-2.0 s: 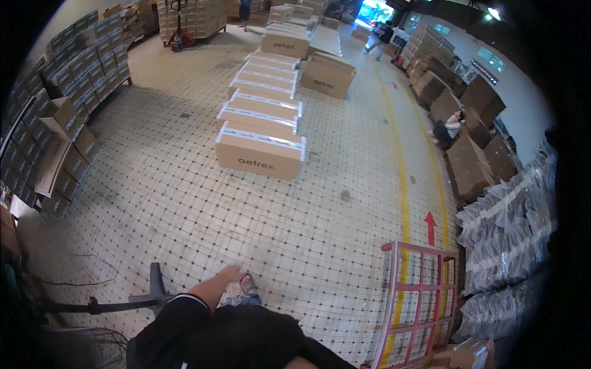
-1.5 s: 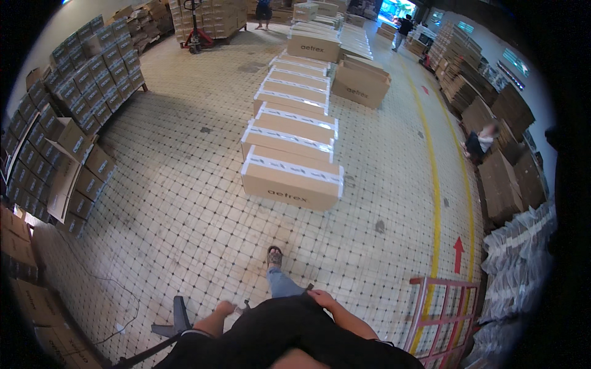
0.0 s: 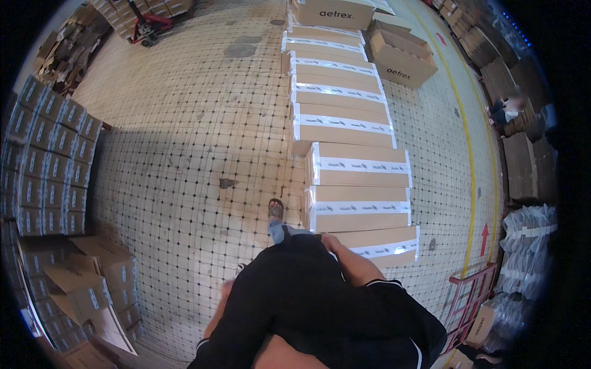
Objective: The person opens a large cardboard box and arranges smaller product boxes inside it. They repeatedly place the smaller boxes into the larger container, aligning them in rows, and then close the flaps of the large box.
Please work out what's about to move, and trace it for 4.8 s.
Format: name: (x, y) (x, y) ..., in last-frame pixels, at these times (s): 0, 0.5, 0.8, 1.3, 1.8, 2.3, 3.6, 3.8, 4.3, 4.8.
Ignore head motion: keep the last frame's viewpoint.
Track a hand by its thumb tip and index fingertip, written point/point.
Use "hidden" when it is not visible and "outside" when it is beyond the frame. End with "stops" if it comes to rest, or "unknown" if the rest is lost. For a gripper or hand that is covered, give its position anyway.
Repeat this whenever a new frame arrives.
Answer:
left hand: (236, 278)/(231, 274) (205, 210)/(206, 212) (196, 167)/(195, 168) (182, 86)/(185, 92) (193, 72)/(194, 77) (211, 48)/(209, 52) outside outside outside outside
right hand: (314, 244)/(319, 241) (287, 152)/(291, 154) (295, 164)/(296, 164) (269, 109)/(274, 118) (269, 50)/(273, 56) (263, 35)/(267, 41) outside outside outside outside

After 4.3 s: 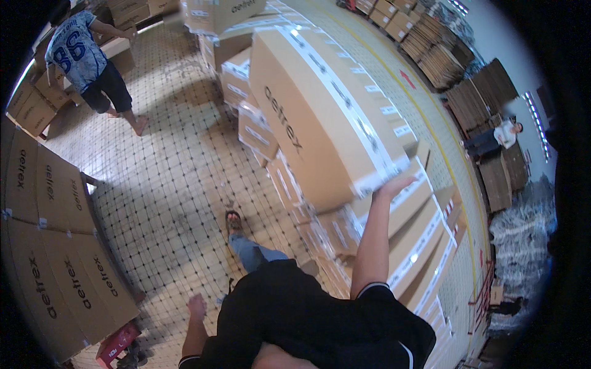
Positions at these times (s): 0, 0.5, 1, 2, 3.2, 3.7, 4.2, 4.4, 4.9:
left hand: (200, 293)/(201, 293) (158, 184)/(161, 186) (170, 196)/(168, 203) (142, 86)/(143, 91) (135, 50)/(135, 54) (137, 24)/(137, 27) (142, 25)/(142, 29) (145, 17)/(145, 21) (140, 16)/(140, 19)
right hand: (412, 178)/(398, 159) (340, 82)/(351, 77) (231, 141)/(237, 145) (174, 43)/(176, 46) (172, 21)/(175, 22) (181, 12)/(182, 14) (173, 9)/(174, 10) (171, 5)/(173, 6) (158, 4)/(160, 6)

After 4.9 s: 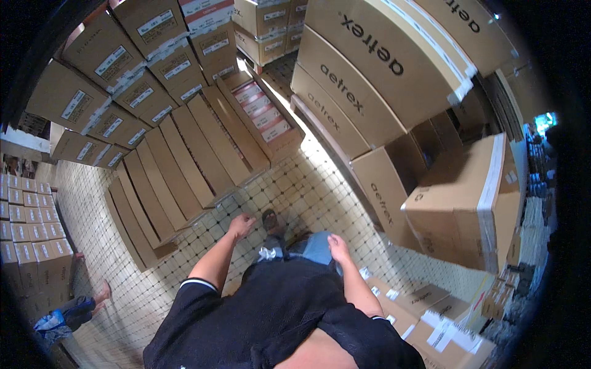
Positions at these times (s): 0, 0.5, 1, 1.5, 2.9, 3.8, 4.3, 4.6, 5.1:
long brown carton of shoe boxes: (261, 113) (261, 113) (261, 113) (264, 123) stops
left hand: (254, 220)/(248, 219) (257, 256)/(250, 259) (280, 216)/(275, 211) (268, 162)/(260, 164) (266, 160)/(257, 165) (278, 162)/(273, 160) (281, 164)/(276, 163) (272, 143)/(268, 142) (262, 144)/(260, 144)
right hand: (328, 238)/(330, 236) (341, 208)/(343, 212) (318, 176)/(319, 179) (298, 137)/(300, 135) (295, 136)/(296, 133) (298, 132)/(302, 123) stops

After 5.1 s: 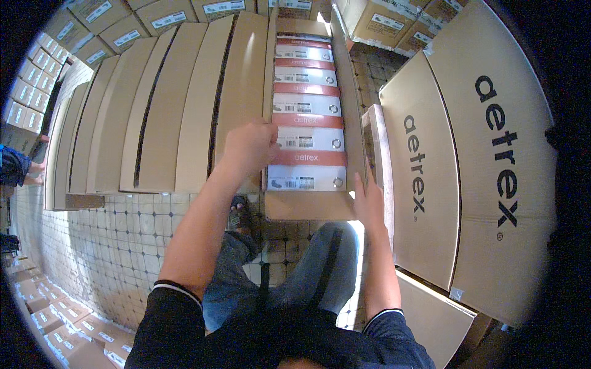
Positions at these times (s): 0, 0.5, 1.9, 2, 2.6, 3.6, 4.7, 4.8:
long brown carton of shoe boxes: (307, 118) (307, 122) (310, 107) (309, 104) (307, 100) (314, 115) stops
long brown carton of shoe boxes: (223, 101) (223, 101) (223, 101) (223, 101) (223, 101) (231, 103) (219, 113) (218, 113)
left hand: (271, 147)/(268, 143) (274, 110)/(272, 108) (282, 102)/(280, 106) (282, 102)/(280, 106) (279, 100)/(276, 90) (219, 204)/(214, 158) (172, 165)/(175, 153) (171, 166)/(175, 153)
right hand: (357, 175)/(367, 158) (358, 178)/(368, 163) outside outside (295, 130)/(301, 142) (251, 186)/(265, 158) (237, 158)/(254, 159) (235, 157)/(253, 158)

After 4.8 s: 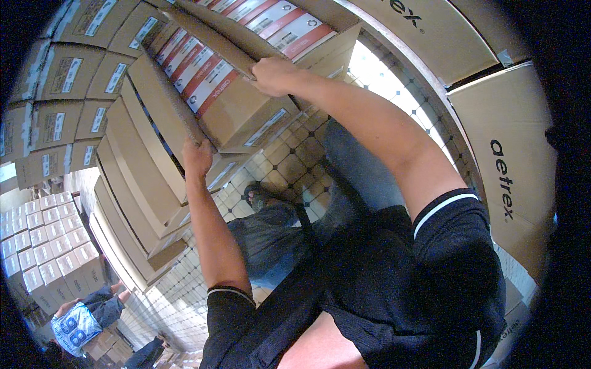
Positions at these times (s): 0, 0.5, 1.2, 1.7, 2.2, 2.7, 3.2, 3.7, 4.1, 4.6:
left hand: (205, 142)/(201, 133) (205, 145)/(199, 136) (214, 143)/(204, 127) (223, 150)/(201, 133) (230, 145)/(203, 129) (232, 143)/(205, 126) (226, 122)/(216, 109) (199, 127)/(199, 124) stops
right hand: (245, 85)/(261, 78) (245, 82)/(263, 76) (248, 103)/(258, 87) (417, 232)/(408, 240) (408, 252)/(400, 258) (412, 253)/(407, 260) (261, 128)/(256, 118) (238, 121)/(231, 105) (250, 119)/(253, 106) (240, 56)/(241, 35)

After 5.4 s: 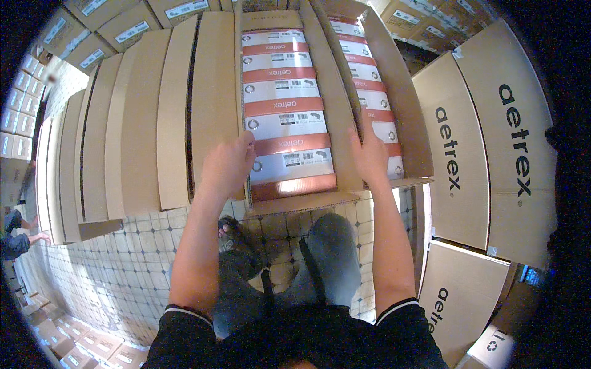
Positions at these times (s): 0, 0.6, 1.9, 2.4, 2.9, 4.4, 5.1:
long brown carton of shoe boxes: (288, 112) (288, 107) (271, 90) (278, 88) (284, 101) stops
long brown carton of shoe boxes: (194, 111) (194, 111) (194, 111) (194, 111) (194, 111) (194, 102) (185, 118)
left hand: (251, 148)/(248, 144) (253, 146)/(252, 125) (245, 145)/(244, 129) (248, 134)/(245, 123) (228, 187)/(222, 158) (196, 202)/(206, 167) (164, 192)/(159, 193)
right hand: (351, 131)/(366, 111) (348, 131)/(365, 112) outside (330, 109)/(345, 86) (348, 127)/(370, 114) (351, 128)/(376, 118) (232, 186)/(238, 169)

